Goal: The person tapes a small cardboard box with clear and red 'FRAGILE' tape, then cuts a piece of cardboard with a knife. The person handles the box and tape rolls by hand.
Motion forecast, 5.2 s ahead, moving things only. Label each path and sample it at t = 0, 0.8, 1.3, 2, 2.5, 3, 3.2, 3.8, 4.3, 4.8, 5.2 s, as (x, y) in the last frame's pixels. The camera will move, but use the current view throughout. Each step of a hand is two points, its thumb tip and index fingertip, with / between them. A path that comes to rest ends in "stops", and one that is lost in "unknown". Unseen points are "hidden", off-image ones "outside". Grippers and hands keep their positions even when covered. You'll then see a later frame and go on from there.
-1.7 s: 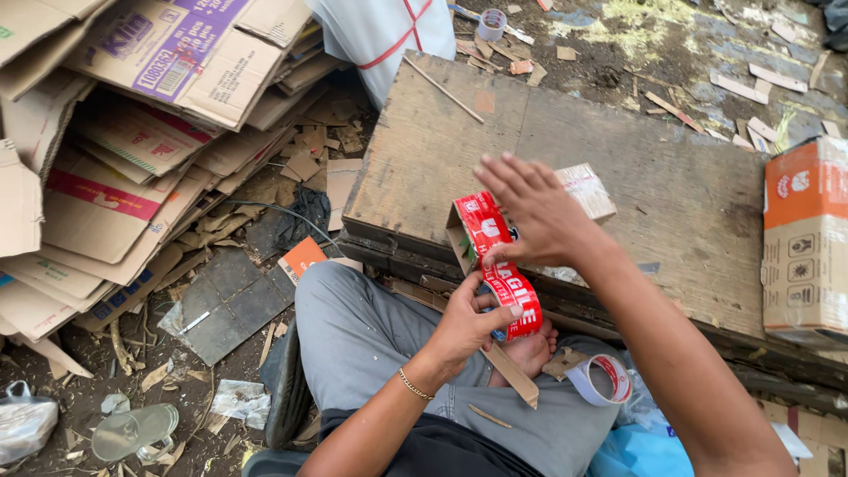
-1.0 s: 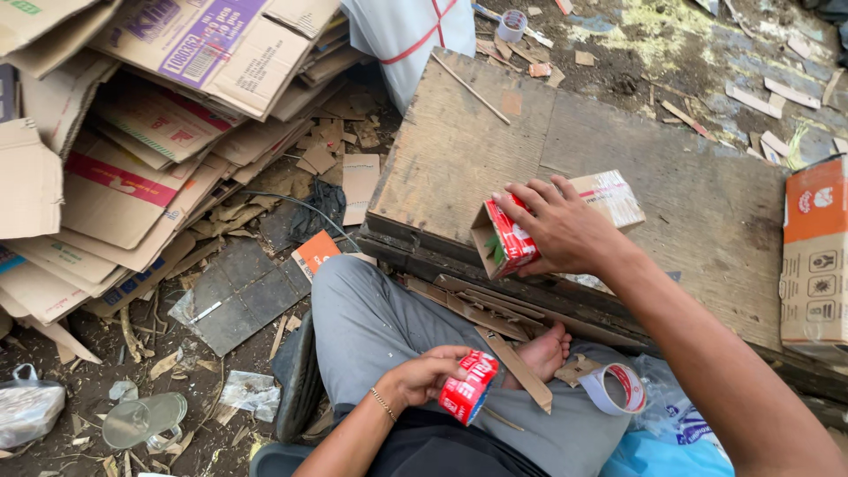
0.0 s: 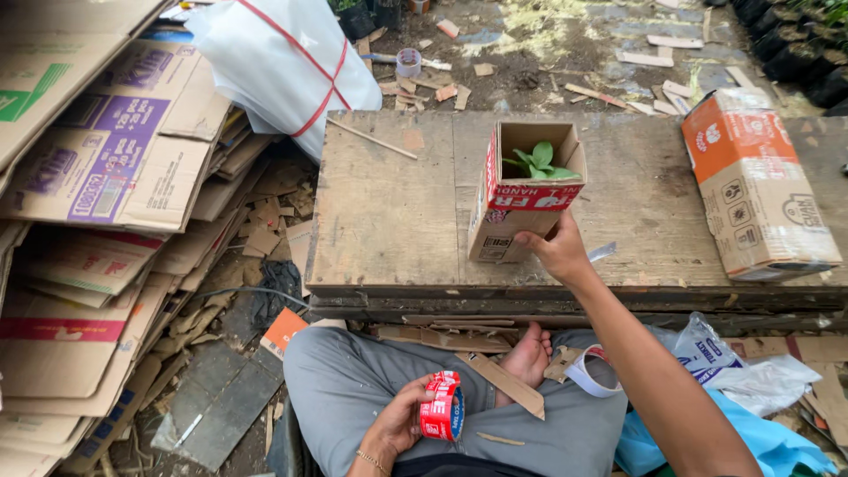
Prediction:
red FRAGILE tape roll: (441, 405) (515, 309) (643, 210) (635, 222) stops
plain rectangular cardboard piece: hidden hidden hidden hidden hidden hidden hidden (484, 315) (492, 340) (472, 358) (467, 377)
left hand: (432, 390)/(449, 378) (507, 348)/(488, 269) (441, 221)/(420, 179) (457, 241)/(434, 202) (453, 246)/(441, 209) (448, 241)/(436, 208) (447, 239)/(436, 207) (438, 240)/(430, 214) (429, 242)/(426, 226) (436, 286)/(431, 256) (450, 310)/(443, 261)
right hand: (516, 234)/(533, 195) (518, 329)/(514, 313) (629, 226)/(647, 204) (508, 355)/(502, 358) (508, 410)/(503, 417) (501, 327)/(504, 315) (497, 324)/(499, 314) (518, 321)/(519, 314) (548, 328)/(544, 321) (524, 370)/(520, 357) (497, 379)/(489, 376)

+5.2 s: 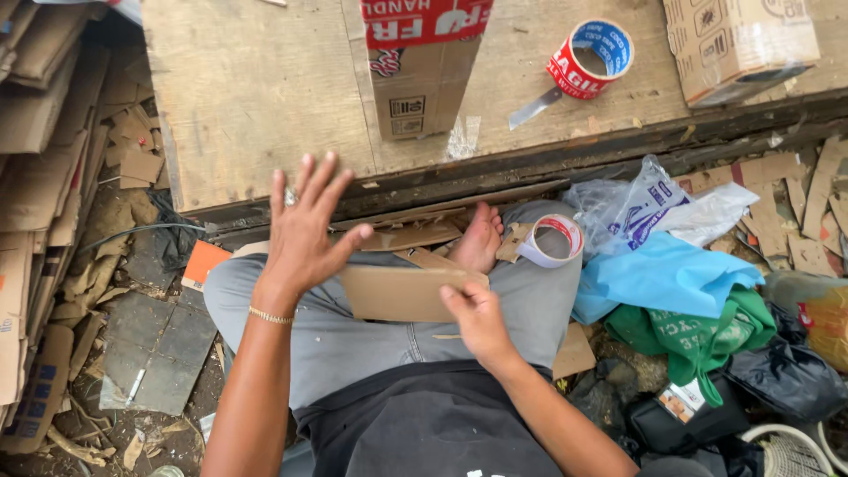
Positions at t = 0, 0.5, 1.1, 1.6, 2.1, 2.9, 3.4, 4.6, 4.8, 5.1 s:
plain rectangular cardboard piece: (412, 294) (395, 279) (274, 147) (378, 164) (438, 128) (441, 121) (442, 123) (382, 240) (322, 197) (295, 161)
flat metal knife blade: (534, 109) (534, 109) (534, 109) (516, 146) (518, 147) (533, 151) (567, 139) (441, 119) (439, 133) (312, 104)
left hand: (370, 230)/(348, 172) (348, 274)/(350, 256) (222, 167)/(218, 151) (324, 167)/(321, 152) (379, 136)/(362, 128) (372, 115)/(364, 105) (372, 117)/(364, 107) (359, 234)/(352, 226) (299, 207)/(297, 204) (275, 149)/(274, 144)
right hand: (443, 290)/(436, 288) (460, 252)/(461, 223) (538, 182)/(539, 111) (546, 170)/(533, 130) (549, 166)/(533, 131) (536, 182)/(541, 157) (563, 157)/(566, 148) (440, 162)/(449, 145) (436, 172)/(440, 169) (342, 139)/(344, 155)

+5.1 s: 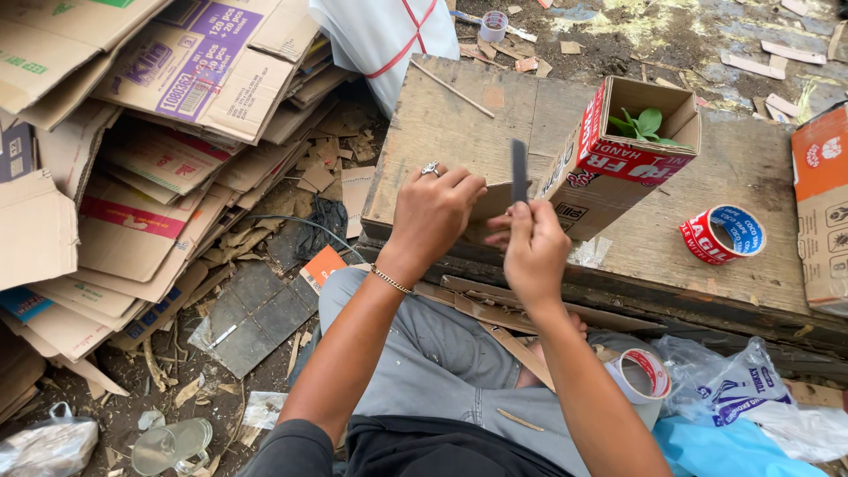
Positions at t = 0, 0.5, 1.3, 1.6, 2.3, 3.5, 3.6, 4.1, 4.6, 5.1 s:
plain rectangular cardboard piece: (488, 205) (476, 204) (472, 201) (472, 197) (473, 196) (471, 195) (473, 197) (464, 202) (464, 197) (466, 192)
flat metal knife blade: (519, 174) (513, 169) (489, 149) (492, 149) (489, 175) (482, 189) hidden hidden hidden hidden
left hand: (479, 193)/(480, 189) (464, 192)/(461, 184) (460, 187)/(453, 185) (459, 186)/(451, 185) (441, 189)/(447, 186) (468, 190)/(465, 164) (484, 180)/(479, 158) (482, 177)/(477, 177) (483, 172)/(479, 168) (478, 168)/(476, 162)
right hand: (520, 204)/(511, 215) (500, 194)/(501, 215) (484, 182)/(495, 194) (482, 184)/(494, 194) (482, 202)/(494, 216) (475, 208)/(484, 213) (471, 208)/(482, 213) (480, 209)/(493, 215) (473, 189)/(484, 194) (470, 194)/(481, 201)

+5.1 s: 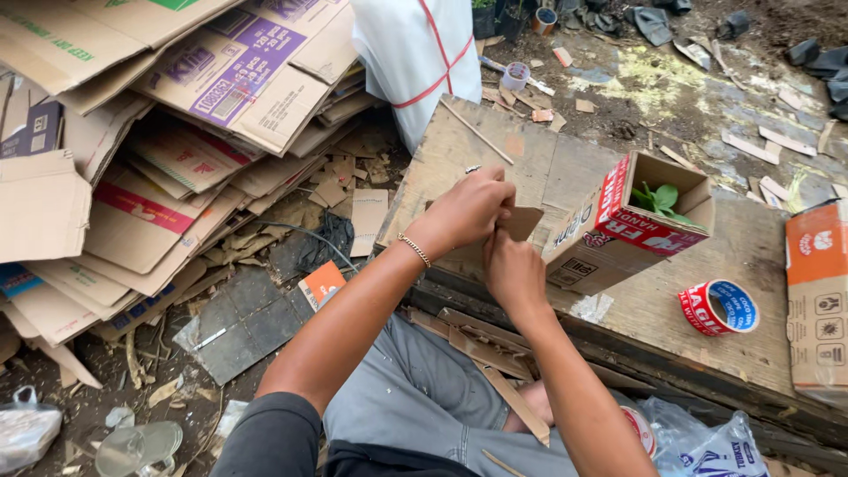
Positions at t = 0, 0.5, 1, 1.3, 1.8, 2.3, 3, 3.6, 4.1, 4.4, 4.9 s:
flat metal knife blade: hidden (493, 227) (491, 242) (491, 238) (488, 235) (488, 250) (487, 253) (490, 250) (483, 255) (481, 258) (485, 284)
left hand: (504, 209)/(503, 203) (503, 212)/(505, 209) (498, 221)/(496, 212) (503, 221)/(498, 211) (493, 212)/(501, 192) (494, 225)/(500, 210) (488, 214)/(495, 208) (492, 222)/(492, 207) (490, 210)/(492, 207) stops
right hand: (489, 232)/(498, 240) (485, 247)/(492, 259) (487, 258)/(497, 271) (489, 242)/(496, 255) (483, 249)/(491, 261) (485, 267)/(495, 281) (480, 261)/(490, 280) (490, 263)/(496, 280) (480, 266)/(489, 286) (480, 268)/(489, 289) (484, 309)/(494, 324)

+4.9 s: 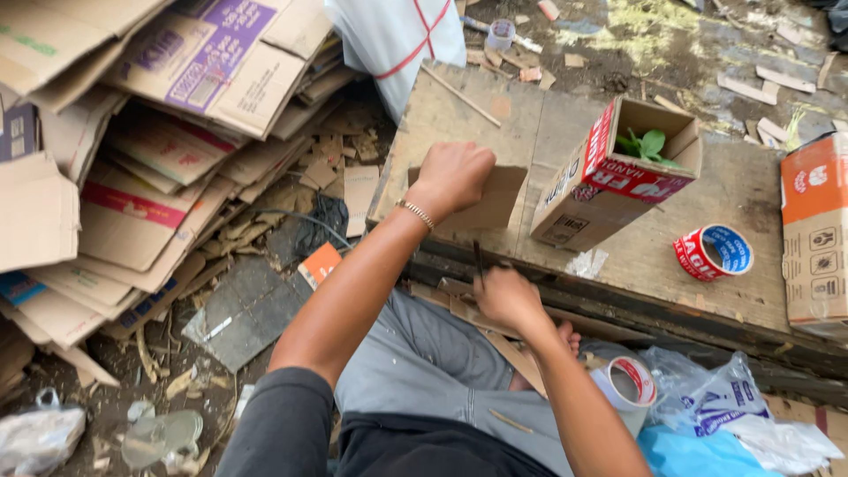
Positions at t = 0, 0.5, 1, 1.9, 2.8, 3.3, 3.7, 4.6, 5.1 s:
plain rectangular cardboard piece: (469, 196) (406, 303) (460, 213) (554, 215) (599, 204) (601, 202) (599, 203) (502, 213) (473, 208)
flat metal knife blade: (478, 260) (550, 324) (513, 306) (556, 320) (560, 340) (556, 342) (551, 343) (527, 255) (463, 182)
left hand: (475, 185)/(475, 181) (449, 281)/(463, 242) (442, 205)/(435, 194) (512, 217)/(506, 188) (560, 202)/(559, 178) (560, 200)/(558, 175) (559, 200)/(558, 173) (468, 219)/(465, 195) (443, 221)/(435, 202)
right hand: (479, 283)/(490, 298) (552, 346)/(549, 376) (505, 334)/(500, 352) (534, 340)/(518, 354) (542, 359)/(524, 372) (538, 362)/(520, 375) (533, 363)/(517, 379) (509, 280)/(506, 283) (460, 211)/(470, 226)

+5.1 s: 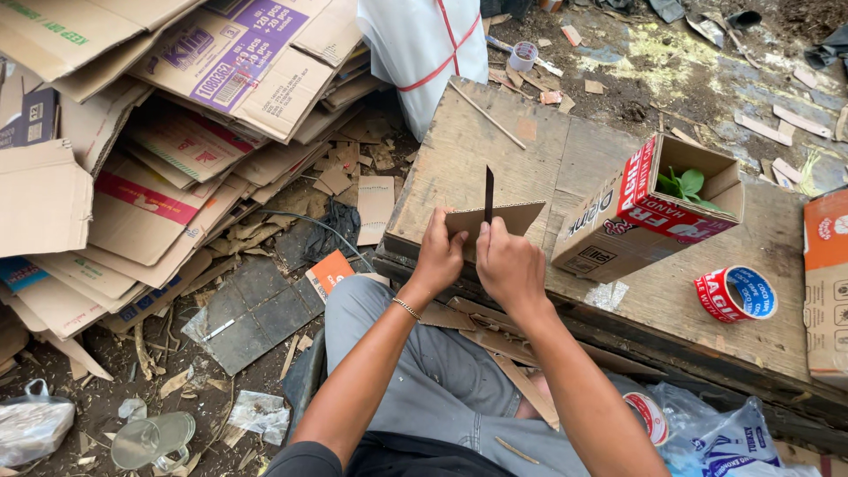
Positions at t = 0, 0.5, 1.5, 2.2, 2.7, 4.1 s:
plain rectangular cardboard piece: (493, 221) (496, 221) (493, 222) (492, 213) (489, 216) (511, 237)
flat metal knife blade: (489, 195) (488, 183) (478, 213) (472, 184) (472, 223) (490, 239)
left hand: (461, 232)/(455, 212) (463, 231)/(458, 213) (457, 215)/(462, 207) (456, 210)/(461, 209) (460, 212)/(460, 205) (491, 225)/(489, 224)
right hand: (484, 224)/(491, 239) (481, 212)/(489, 226) (473, 234)/(481, 243) (475, 212)/(485, 223) (469, 244)/(479, 255) (487, 255)/(495, 265)

